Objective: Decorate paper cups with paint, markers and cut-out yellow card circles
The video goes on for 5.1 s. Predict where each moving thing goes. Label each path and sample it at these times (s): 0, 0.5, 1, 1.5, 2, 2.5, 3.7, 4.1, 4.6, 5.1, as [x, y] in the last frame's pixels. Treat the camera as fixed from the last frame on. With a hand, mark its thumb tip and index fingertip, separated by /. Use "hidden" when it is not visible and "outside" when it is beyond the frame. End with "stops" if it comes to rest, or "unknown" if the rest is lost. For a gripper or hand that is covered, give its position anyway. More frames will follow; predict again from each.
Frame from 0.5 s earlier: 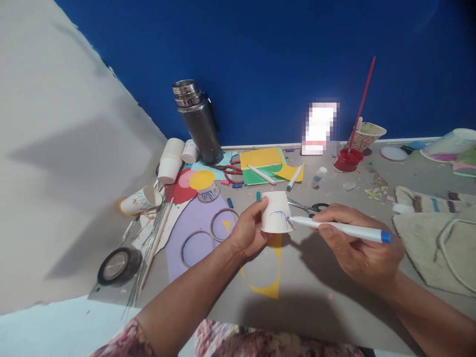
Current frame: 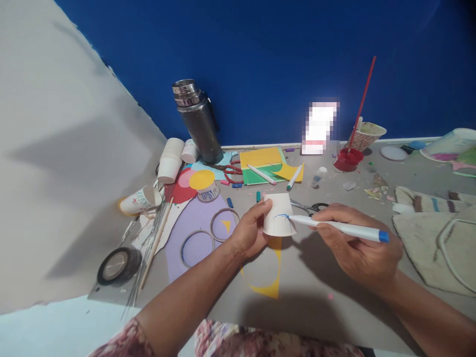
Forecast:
left hand: [274, 199]/[278, 200] [279, 204]/[280, 200] [281, 205]/[281, 201] [283, 204]/[282, 200] [282, 204]/[283, 202] [280, 204]/[283, 203] [277, 202]/[284, 205] [276, 202]/[284, 204] [284, 206]/[285, 207] [285, 206]/[284, 205]
right hand: [319, 220]/[316, 226] [316, 222]/[313, 227] [317, 225]/[314, 227] [318, 225]/[315, 229] [318, 225]/[315, 230] [317, 226]/[314, 230] [322, 219]/[319, 231] [326, 219]/[321, 231] [315, 228]/[312, 232] [316, 227]/[312, 237]

